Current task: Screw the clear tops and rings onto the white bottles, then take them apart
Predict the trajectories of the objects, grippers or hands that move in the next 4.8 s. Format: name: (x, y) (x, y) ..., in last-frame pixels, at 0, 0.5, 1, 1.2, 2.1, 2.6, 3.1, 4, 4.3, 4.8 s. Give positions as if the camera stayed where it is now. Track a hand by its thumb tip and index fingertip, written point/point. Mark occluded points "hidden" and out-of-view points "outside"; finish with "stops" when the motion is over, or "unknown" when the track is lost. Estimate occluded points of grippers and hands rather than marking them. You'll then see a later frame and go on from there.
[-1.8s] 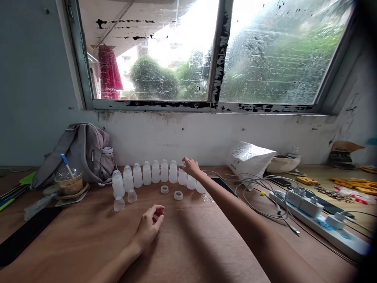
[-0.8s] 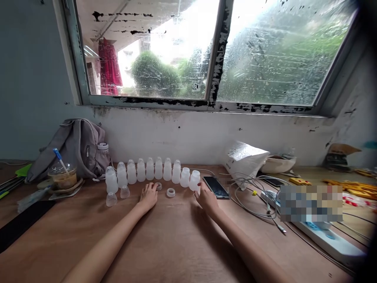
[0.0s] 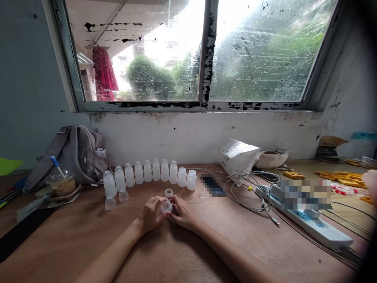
white plastic bottle: (182, 178) (182, 178) (182, 178) (182, 178) (182, 178) (182, 178) (181, 176) (178, 195) (172, 200) (168, 205)
white screw ring: (167, 207) (168, 210) (167, 208) (170, 209) (173, 207) (173, 208) (158, 196) (160, 196) (160, 197) (158, 204)
clear silicone nipple: (169, 209) (168, 210) (167, 209) (167, 211) (171, 209) (170, 211) (153, 197) (155, 196) hidden hidden
left hand: (168, 212)/(168, 201) (171, 217)/(172, 205) (165, 202)/(168, 205) (167, 202)/(168, 203) (172, 212)/(173, 209) (171, 205)/(170, 200) (155, 193)/(157, 195) (156, 194)/(157, 194) (157, 194)/(158, 195) (158, 195)/(157, 206)
right hand: (171, 212)/(168, 202) (177, 206)/(174, 197) (173, 211)/(168, 204) (172, 208)/(172, 207) (175, 206)/(177, 204) (174, 206)/(173, 206) (179, 183)/(179, 172) (173, 201)/(179, 187) (170, 207)/(170, 193) (171, 211)/(166, 197)

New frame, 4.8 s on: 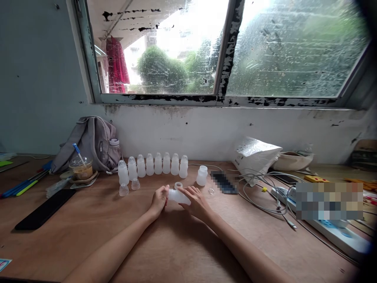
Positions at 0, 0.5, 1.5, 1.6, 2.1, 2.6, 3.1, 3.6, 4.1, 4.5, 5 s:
white plastic bottle: (179, 197) (181, 196) (185, 203) (182, 200) (182, 195) (184, 200) (183, 196) (186, 191) (187, 191) (190, 189) (191, 190)
white screw ring: (170, 194) (171, 192) (174, 191) (173, 190) (171, 192) (172, 193) (171, 191) (176, 184) (176, 184) (178, 183) (177, 187)
clear silicone nipple: hidden hidden (169, 186) (168, 185) hidden hidden hidden (171, 181) (171, 181) (173, 180) (172, 186)
clear bottle cap: (135, 185) (135, 185) (135, 185) (135, 185) (135, 185) (135, 185) (135, 185) (135, 185) (149, 181) (161, 178) (170, 187)
left hand: (169, 186)/(168, 197) (171, 186)/(171, 188) (173, 192)/(175, 186) (172, 190)/(174, 185) (172, 187)/(174, 190) (175, 190)/(176, 190) (172, 187)/(175, 190) (174, 189)/(174, 184) (140, 182)/(139, 179) (159, 182)/(160, 176) (167, 191)/(170, 184)
right hand: (181, 203)/(177, 189) (181, 201)/(183, 191) (180, 197)/(177, 199) (179, 198)/(178, 195) (179, 200)/(180, 187) (184, 191)/(182, 196) (182, 195)/(183, 191) (190, 186)/(188, 189) (191, 186)/(189, 188) (193, 184)/(191, 187) (193, 185)/(192, 189)

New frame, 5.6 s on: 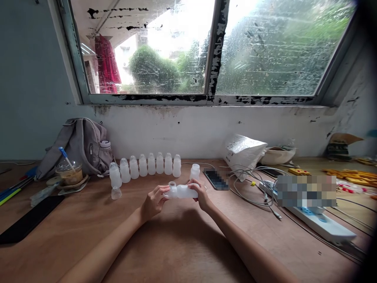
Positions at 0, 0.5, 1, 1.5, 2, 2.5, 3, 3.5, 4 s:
white plastic bottle: (186, 192) (187, 194) (185, 191) (173, 198) (171, 196) (170, 195) (170, 192) (185, 166) (185, 171)
white screw ring: (174, 192) (175, 195) (173, 190) (169, 184) (171, 186) (171, 185) (171, 181) (187, 158) (186, 163)
clear bottle cap: (168, 192) (169, 196) (167, 190) (167, 178) (172, 180) (171, 179) (172, 177) (187, 154) (187, 160)
left hand: (167, 198)/(171, 190) (168, 201)/(173, 194) (167, 196)/(167, 186) (166, 189)/(166, 185) (168, 191)/(168, 186) (166, 189)/(168, 185) (163, 186)/(167, 185) (162, 187)/(163, 185) (161, 188)/(163, 186)
right hand: (190, 185)/(190, 189) (189, 186)/(190, 189) (188, 185)/(188, 189) (174, 197)/(171, 195) (172, 201)/(173, 196) (173, 195)/(174, 183) (170, 184)/(170, 174) (184, 158)/(188, 152) (184, 162)/(188, 158)

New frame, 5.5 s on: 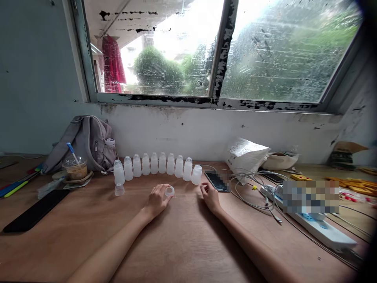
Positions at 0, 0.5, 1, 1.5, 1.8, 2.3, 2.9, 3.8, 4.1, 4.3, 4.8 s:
white plastic bottle: (196, 175) (196, 175) (196, 175) (196, 175) (196, 175) (196, 175) (196, 175) (197, 173) (197, 174) (197, 174) (181, 188)
white screw ring: (170, 191) (168, 194) (167, 198) (169, 198) (171, 198) (175, 194) (176, 192) (166, 187) stops
clear silicone nipple: (204, 189) (172, 196) (167, 199) (169, 198) (169, 200) (174, 196) (173, 196) (162, 187) stops
left hand: (171, 195)/(171, 188) (171, 198)/(170, 186) (172, 205)/(170, 196) (168, 193)/(168, 195) (168, 189)/(169, 192) (172, 199)/(174, 190) (173, 202)/(175, 191) (164, 184)/(163, 187) (160, 183)/(159, 185) (159, 183)/(159, 184) (160, 183)/(162, 187)
right hand: (199, 186)/(199, 186) (173, 196)/(170, 192) (176, 194)/(174, 191) (177, 200)/(171, 192) (173, 196)/(172, 196) (176, 193)/(175, 191) (178, 194)/(177, 190) (191, 182)/(192, 178) (194, 180)/(201, 175) (193, 179)/(198, 175) (182, 194)/(183, 184)

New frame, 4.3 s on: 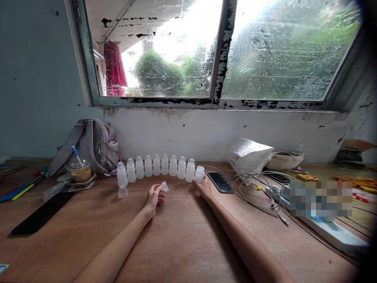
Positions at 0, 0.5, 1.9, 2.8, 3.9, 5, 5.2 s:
white plastic bottle: (200, 175) (184, 189) (183, 194) (182, 195) (184, 195) (187, 193) (188, 192)
white screw ring: (165, 186) (167, 187) (170, 190) (170, 192) (171, 193) (174, 188) (175, 188)
clear silicone nipple: (161, 188) (163, 188) (166, 190) (165, 191) (166, 191) (168, 187) (169, 186)
clear bottle cap: (123, 192) (123, 192) (123, 192) (123, 192) (123, 192) (130, 188) (153, 184)
left hand: (162, 185)/(162, 186) (163, 184)/(165, 188) (166, 185)/(166, 191) (166, 189)/(165, 184) (173, 193)/(173, 188) (130, 187)/(131, 184) (150, 182)/(148, 181)
right hand: (196, 180)/(201, 176) (186, 195)/(186, 185) (185, 199)/(182, 188) (185, 201)/(183, 190) (186, 191)/(184, 195) (191, 187)/(187, 190) (192, 187)/(188, 190)

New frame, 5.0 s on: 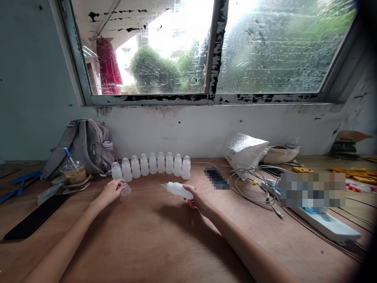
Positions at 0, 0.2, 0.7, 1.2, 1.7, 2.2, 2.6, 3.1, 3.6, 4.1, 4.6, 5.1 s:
white plastic bottle: (181, 191) (183, 191) (181, 193) (184, 197) (184, 198) (183, 199) (180, 198) (176, 204) (181, 188) (196, 176) (196, 171) (195, 172)
white screw ring: (170, 187) (170, 186) (168, 192) (169, 197) (168, 198) (167, 199) (166, 196) (164, 196) (179, 177) (197, 168) (197, 165) (196, 164)
clear silicone nipple: (163, 186) (164, 185) (162, 190) hidden hidden hidden hidden (159, 192) (177, 171) (198, 164) (197, 161) (197, 161)
clear bottle cap: (125, 189) (147, 184) (161, 191) (163, 198) (161, 199) (161, 199) (160, 195) (159, 191) (177, 171) (197, 165) (197, 161) (196, 160)
left hand: (125, 188)/(127, 184) (144, 182)/(143, 181) (159, 190)/(160, 186) (162, 198)/(161, 194) (161, 200)/(160, 197) (161, 200)/(161, 194) (158, 195)/(160, 190) (158, 193)/(158, 185) (156, 190)/(156, 185) (158, 193)/(158, 188) (160, 194)/(160, 191) (160, 195)/(161, 192)
right hand: (186, 185)/(182, 188) (187, 185)/(183, 188) (184, 187)/(184, 192) (187, 191)/(190, 196) (186, 192)/(189, 198) (185, 193)/(189, 198) (180, 195)/(185, 198) (177, 208)/(178, 204) (180, 195)/(180, 188) (193, 183)/(195, 179) (193, 178)/(195, 175) (197, 179)/(198, 171)

